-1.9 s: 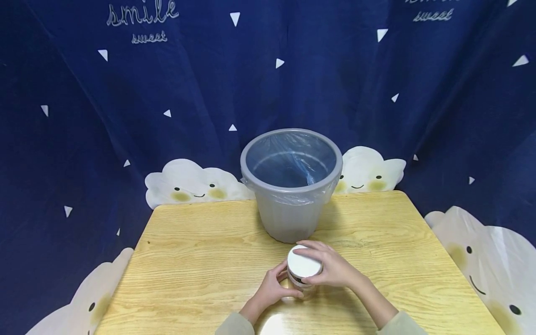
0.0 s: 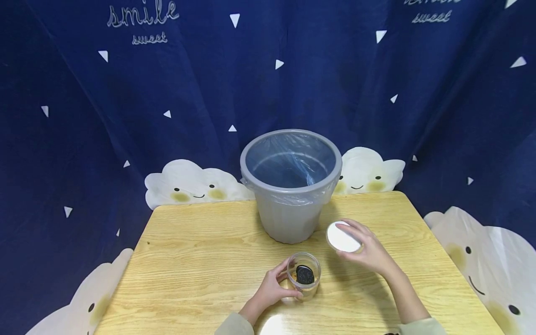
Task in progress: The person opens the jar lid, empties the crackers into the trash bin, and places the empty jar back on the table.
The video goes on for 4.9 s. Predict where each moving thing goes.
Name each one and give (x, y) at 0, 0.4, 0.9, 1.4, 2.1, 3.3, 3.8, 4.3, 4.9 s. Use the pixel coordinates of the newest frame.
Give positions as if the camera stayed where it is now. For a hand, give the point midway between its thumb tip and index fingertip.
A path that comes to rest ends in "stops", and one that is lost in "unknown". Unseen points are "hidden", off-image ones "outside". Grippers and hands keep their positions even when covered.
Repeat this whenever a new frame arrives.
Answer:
white round jar lid: (344, 236) (355, 234) (367, 232) (376, 236) (383, 244) (389, 257) stops
right hand: (339, 239) (350, 235) (362, 233) (371, 236) (380, 242) (386, 253) (385, 254) (389, 246) (390, 216)

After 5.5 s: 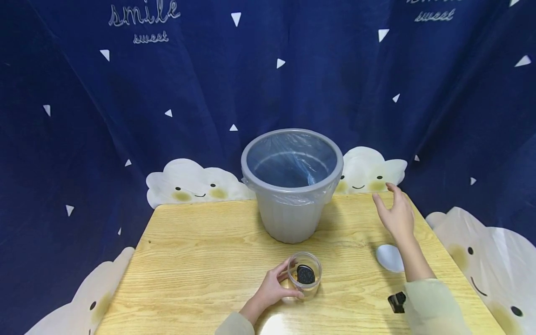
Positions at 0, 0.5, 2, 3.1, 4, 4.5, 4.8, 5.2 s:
right hand: (383, 188) (374, 169) (337, 145) (335, 149) (335, 150) unknown

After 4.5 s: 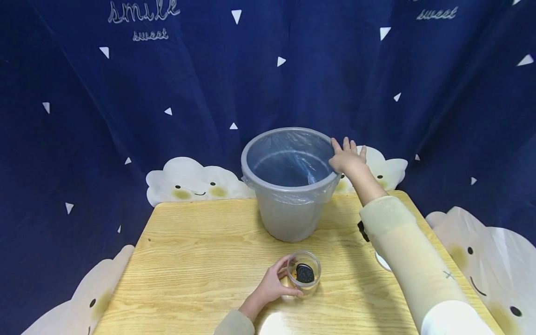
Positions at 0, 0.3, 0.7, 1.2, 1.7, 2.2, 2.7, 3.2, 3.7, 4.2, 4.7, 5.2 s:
clear plastic jar: (304, 273) (304, 273) (304, 273) (304, 273) (298, 272) (290, 268) (277, 260) (262, 249) (249, 238) (239, 224) (230, 209) (223, 195)
bunch of crackers and dark cookies: (304, 274) (304, 274) (304, 274) (304, 274) (298, 273) (290, 269) (278, 261) (264, 252) (251, 241) (240, 228) (231, 214) (223, 199)
left hand: (301, 273) (302, 273) (304, 273) (303, 273) (299, 272) (290, 265) (278, 258) (263, 248) (250, 237) (241, 224) (233, 210) (227, 195)

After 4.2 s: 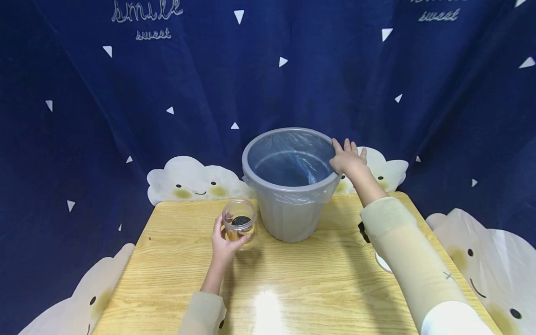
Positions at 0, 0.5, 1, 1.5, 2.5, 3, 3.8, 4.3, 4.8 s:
clear plastic jar: (240, 223) (231, 209) (224, 194) (223, 174) (230, 147) (238, 141) (248, 142) (253, 143) (255, 144)
bunch of crackers and dark cookies: (240, 227) (232, 213) (224, 199) (221, 181) (224, 153) (231, 147) (243, 147) (250, 148) (255, 150)
left hand: (242, 223) (234, 210) (228, 194) (225, 175) (232, 149) (240, 142) (251, 142) (258, 143) (261, 145)

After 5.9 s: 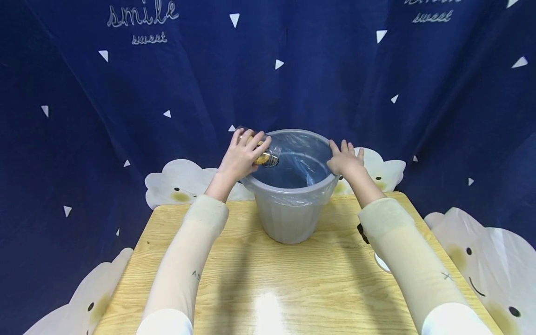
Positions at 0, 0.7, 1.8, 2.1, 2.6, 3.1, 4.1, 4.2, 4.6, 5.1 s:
clear plastic jar: (257, 148) (261, 147) (264, 143) (264, 140) (264, 139) (265, 138) (257, 139) (253, 139) (244, 144) (232, 154)
bunch of crackers and dark cookies: (263, 157) (267, 156) (273, 153) (285, 170) hidden hidden hidden hidden hidden hidden
left hand: (267, 153) (271, 153) (277, 143) (275, 141) unknown

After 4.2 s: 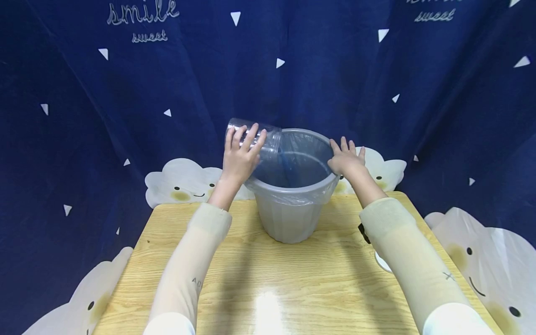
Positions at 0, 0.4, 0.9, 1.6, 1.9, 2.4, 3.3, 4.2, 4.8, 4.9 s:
clear plastic jar: (254, 139) (245, 143) (232, 153) (227, 177) (230, 188) (240, 211) (259, 236) (274, 258) (277, 263) (278, 264)
left hand: (263, 142) (255, 144) (241, 153) (230, 178) (232, 190) (241, 212) (263, 236) (277, 259) (280, 265) (281, 265)

